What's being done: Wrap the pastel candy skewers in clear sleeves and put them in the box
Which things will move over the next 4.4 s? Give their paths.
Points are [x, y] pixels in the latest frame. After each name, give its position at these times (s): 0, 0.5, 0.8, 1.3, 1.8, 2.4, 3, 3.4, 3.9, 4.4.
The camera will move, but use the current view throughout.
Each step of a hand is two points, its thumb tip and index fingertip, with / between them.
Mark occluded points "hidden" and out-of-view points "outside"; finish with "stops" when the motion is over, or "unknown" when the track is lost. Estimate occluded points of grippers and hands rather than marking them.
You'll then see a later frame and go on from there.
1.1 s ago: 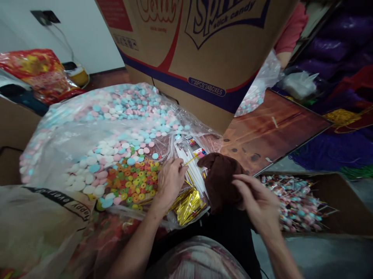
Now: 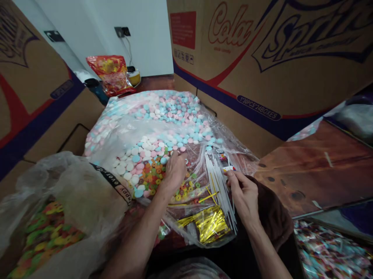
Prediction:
dark brown cloth: [271, 209] [271, 209] [250, 196] outside [279, 198] [284, 207] stops
white skewer stick: [226, 170] [261, 184] [260, 190] outside [328, 211] [227, 186] [209, 179] [204, 180] [199, 179] [197, 180]
blue and white marshmallow: hidden [184, 159] [182, 156] [182, 155] [182, 155] [170, 154] [186, 156] [190, 164] [189, 163] [192, 165]
left hand: [183, 160]/[188, 159] [185, 159]/[188, 158] [186, 158]/[184, 155] [188, 157]/[186, 152] [185, 155]/[184, 154] [172, 154]/[172, 153] [188, 157]/[187, 154] [195, 164]/[193, 161] [191, 164]/[191, 158] [193, 166]/[194, 160]
right hand: [231, 174]/[226, 178] [249, 189]/[251, 185] [267, 199]/[263, 200] outside [303, 207]/[306, 209] [237, 197]/[226, 191] [216, 189]/[211, 187] [211, 188]/[210, 194] [207, 189]/[200, 186] [199, 184]/[194, 185]

